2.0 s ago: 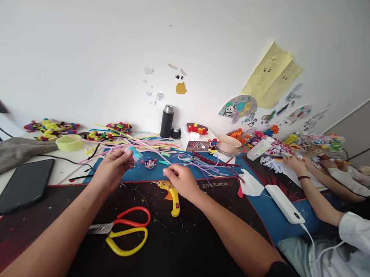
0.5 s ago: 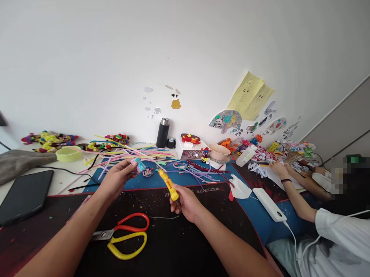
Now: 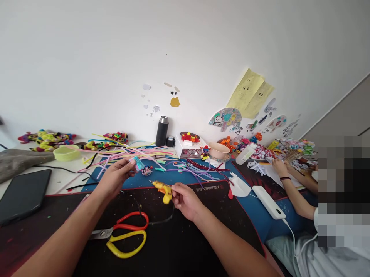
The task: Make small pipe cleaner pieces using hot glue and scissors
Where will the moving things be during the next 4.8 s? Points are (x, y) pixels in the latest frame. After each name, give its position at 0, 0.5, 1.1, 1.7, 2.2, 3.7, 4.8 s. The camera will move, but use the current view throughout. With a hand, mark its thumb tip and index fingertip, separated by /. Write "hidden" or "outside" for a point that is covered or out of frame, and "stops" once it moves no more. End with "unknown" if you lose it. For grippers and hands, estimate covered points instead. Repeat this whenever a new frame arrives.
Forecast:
yellow hot glue gun: (165, 191) (166, 195) (164, 196) (167, 182) (163, 155) (162, 163) (162, 162)
right hand: (171, 185)/(175, 188) (163, 201)/(172, 205) (163, 202)/(173, 206) (170, 184)/(167, 191) (163, 159)/(157, 163) (159, 166)/(157, 178) (159, 165)/(158, 178)

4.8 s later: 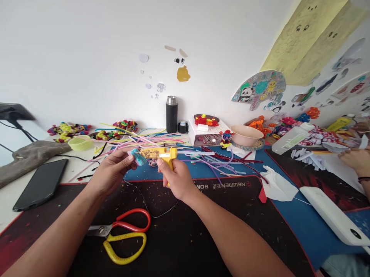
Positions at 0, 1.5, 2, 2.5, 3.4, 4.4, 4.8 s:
left hand: (135, 157)/(135, 158) (134, 156)/(135, 152) (132, 156)/(134, 152) (134, 157)/(134, 153) (130, 153)/(132, 146) stops

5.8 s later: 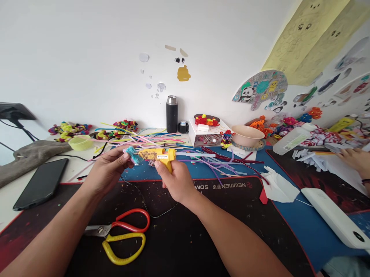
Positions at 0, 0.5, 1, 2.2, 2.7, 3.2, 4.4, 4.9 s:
blue and pink pipe cleaner piece: (132, 155) (129, 152) stops
left hand: (129, 154)/(132, 150) (127, 153)/(130, 145) (127, 153)/(130, 146) (124, 153)/(128, 145) stops

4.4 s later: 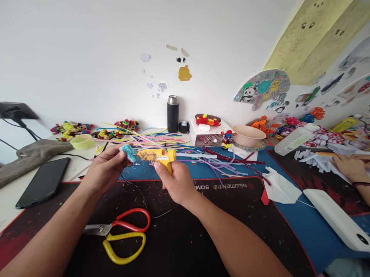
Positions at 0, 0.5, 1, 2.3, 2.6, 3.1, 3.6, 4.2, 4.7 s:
yellow hot glue gun: (161, 157) (160, 158) (160, 157) (160, 158) (160, 161) (166, 176) (171, 178) (172, 188) (176, 194)
blue and pink pipe cleaner piece: (128, 152) (127, 152) (127, 152) (120, 147) (117, 146) (122, 149) (123, 151) (132, 154) (134, 156)
left hand: (126, 153)/(130, 145) (124, 152)/(127, 145) (124, 152)/(128, 144) (117, 149)/(118, 144) (111, 142)/(109, 144) (117, 148)/(122, 148) (118, 151)/(126, 151) (127, 154)/(134, 153) (129, 156)/(134, 157)
right hand: (154, 163)/(163, 180) (153, 164)/(163, 181) (154, 163)/(163, 180) (153, 164)/(162, 180) (153, 163)/(156, 175) (164, 172)/(162, 183) (174, 168)/(165, 183) (173, 186)/(184, 204) (168, 163)/(171, 163)

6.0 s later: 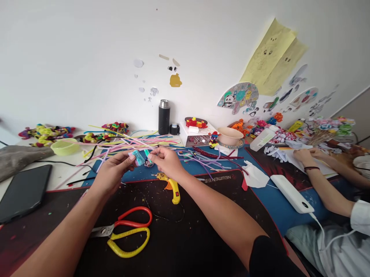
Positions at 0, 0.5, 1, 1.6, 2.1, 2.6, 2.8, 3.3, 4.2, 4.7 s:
blue and pink pipe cleaner piece: (139, 158) (146, 161) (147, 162) (147, 162) (147, 162) (146, 165) (146, 165) (147, 163) stops
small green pipe cleaner piece: (147, 153) (151, 157) (149, 158) (149, 159) (149, 159) (147, 161) (147, 161) (149, 160) (148, 161) (149, 163)
left hand: (138, 157)/(136, 159) (148, 161)/(144, 163) (148, 161)/(145, 161) (149, 162)/(147, 158) (149, 163)/(146, 157) (148, 165)/(145, 157) (149, 165)/(145, 157) (150, 164)/(149, 157) (147, 159)/(143, 157) (148, 160)/(144, 158)
right hand: (148, 155)/(150, 157) (153, 160)/(154, 161) (151, 162)/(153, 163) (151, 161)/(154, 163) (149, 162)/(154, 161) (146, 166)/(151, 164) (145, 166)/(149, 165) (147, 164)/(152, 166) stops

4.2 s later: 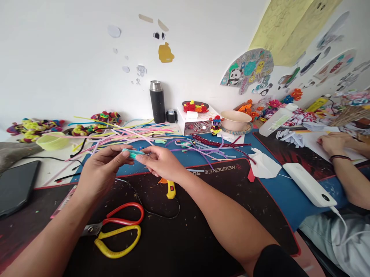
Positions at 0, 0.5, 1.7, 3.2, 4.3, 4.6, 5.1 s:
yellow hot glue gun: (169, 186) (169, 186) (169, 186) (169, 186) (169, 186) (169, 186) (157, 184)
blue and pink pipe cleaner piece: (133, 156) (136, 157) (135, 153) (134, 152) (129, 155) (129, 155) (117, 149)
small green pipe cleaner piece: (133, 155) (135, 157) (134, 151) (134, 151) (129, 155) (128, 155) (116, 149)
left hand: (131, 152)/(129, 149) (133, 153)/(130, 151) (126, 153)/(131, 141) (130, 154)/(134, 149) (126, 151)/(130, 152) (125, 150)/(129, 151) (111, 146)/(114, 145)
right hand: (132, 156)/(138, 157) (133, 157)/(138, 159) (135, 157)/(141, 155) (132, 161)/(140, 158) (133, 158)/(134, 159) (134, 157)/(134, 159) (155, 182)/(166, 189)

